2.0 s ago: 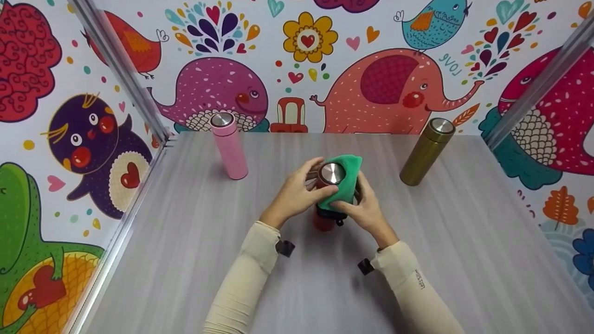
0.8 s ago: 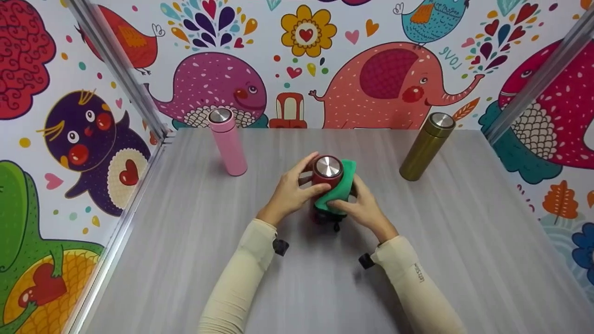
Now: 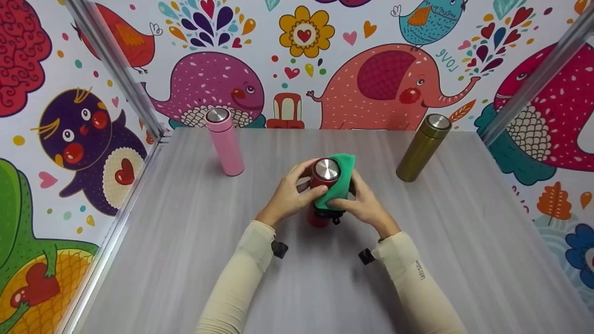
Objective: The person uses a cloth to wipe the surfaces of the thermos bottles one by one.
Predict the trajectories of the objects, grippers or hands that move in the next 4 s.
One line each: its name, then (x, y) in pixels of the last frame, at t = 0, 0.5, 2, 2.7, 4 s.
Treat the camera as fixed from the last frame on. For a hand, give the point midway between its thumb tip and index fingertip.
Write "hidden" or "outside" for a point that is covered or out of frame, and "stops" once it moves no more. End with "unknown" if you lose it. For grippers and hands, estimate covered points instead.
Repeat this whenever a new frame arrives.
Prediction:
green cloth: (341, 185) (333, 207) (345, 178) (335, 208) (347, 179)
right hand: (332, 187) (328, 203) (337, 182) (327, 208) (339, 183)

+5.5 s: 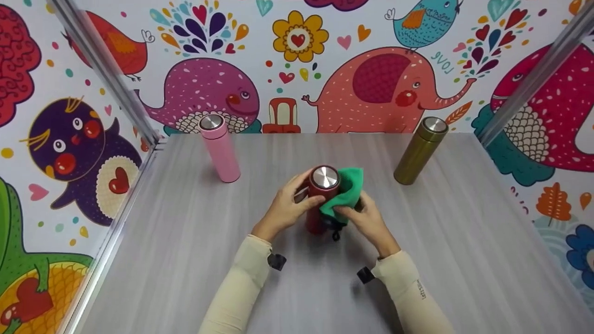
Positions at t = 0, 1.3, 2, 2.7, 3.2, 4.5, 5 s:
red thermos bottle: (319, 204) (316, 229) (319, 207) (313, 204) (315, 227) (317, 207) (320, 205)
green cloth: (346, 193) (331, 183) (337, 182) (341, 190) (327, 180) (341, 187) (354, 200)
right hand: (337, 200) (319, 209) (341, 189) (328, 212) (311, 204) (341, 200) (360, 205)

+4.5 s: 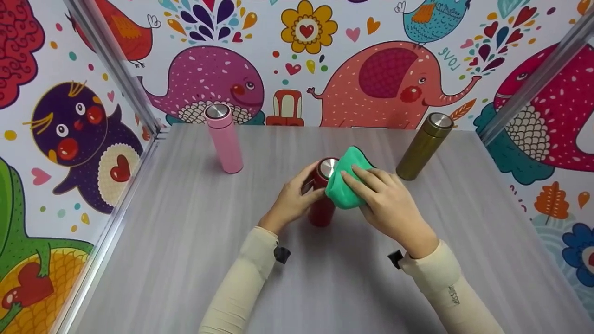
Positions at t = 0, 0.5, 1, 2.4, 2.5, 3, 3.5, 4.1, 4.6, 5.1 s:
red thermos bottle: (323, 199) (326, 197) (321, 185) (298, 175) (296, 173) (292, 171) (296, 178) (296, 179) (296, 174) (300, 182)
green cloth: (348, 179) (361, 192) (385, 187) (367, 186) (364, 190) (361, 202) (361, 190) (364, 186) (364, 198) (364, 186)
left hand: (324, 178) (325, 179) (298, 175) (255, 176) (253, 175) (251, 175) (256, 180) (256, 179) (256, 176) (259, 182)
right hand: (347, 192) (367, 197) (391, 191) (366, 191) (365, 194) (362, 204) (366, 191) (364, 186) (369, 198) (371, 185)

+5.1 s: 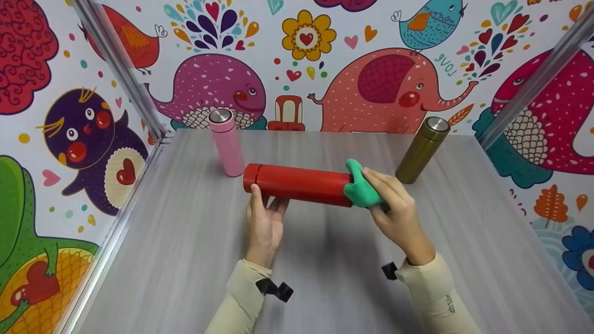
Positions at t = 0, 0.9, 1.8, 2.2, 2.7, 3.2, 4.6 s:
red thermos bottle: (299, 184) (291, 181) (304, 140) (311, 141) (312, 148) stops
green cloth: (360, 187) (356, 201) (374, 215) (382, 219) (379, 219) (380, 217) (389, 218)
left hand: (259, 184) (252, 183) (278, 128) (302, 123) (310, 129) (306, 133) (328, 186)
right hand: (367, 186) (361, 203) (382, 217) (390, 221) (387, 221) (386, 219) (395, 222)

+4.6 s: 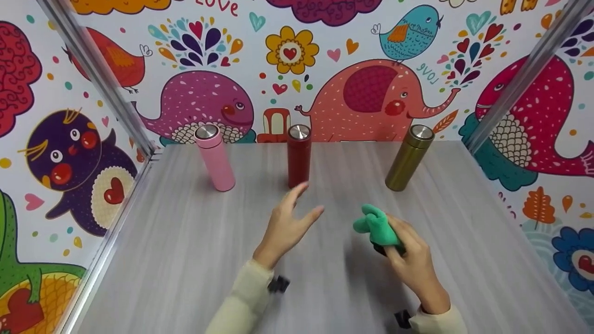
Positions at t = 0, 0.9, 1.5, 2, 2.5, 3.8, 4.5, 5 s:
olive-gold thermos bottle: (408, 159) (409, 161) (381, 170) (330, 218) (323, 221) (320, 222) (317, 221) (316, 219)
green cloth: (378, 228) (402, 240) (403, 231) (379, 212) (368, 194) (338, 227) (336, 225) (340, 203)
left hand: (315, 198) (423, 137) (396, 150) (342, 203) (329, 204) (327, 204) (321, 205) (320, 204)
right hand: (384, 231) (408, 244) (409, 237) (388, 220) (374, 202) (329, 228) (327, 227) (338, 206)

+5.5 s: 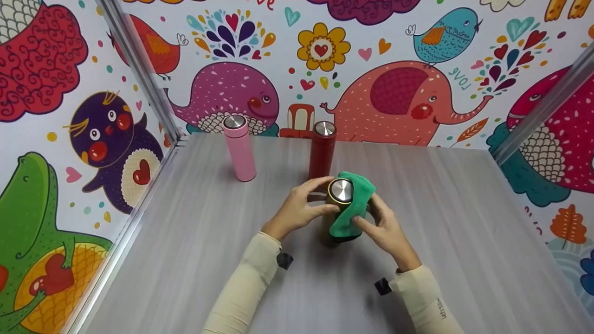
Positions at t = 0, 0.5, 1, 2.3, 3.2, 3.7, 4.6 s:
green cloth: (353, 206) (345, 226) (346, 224) (348, 218) (343, 229) (349, 207) (347, 214)
right hand: (355, 206) (346, 222) (348, 216) (347, 214) (344, 224) (352, 204) (349, 211)

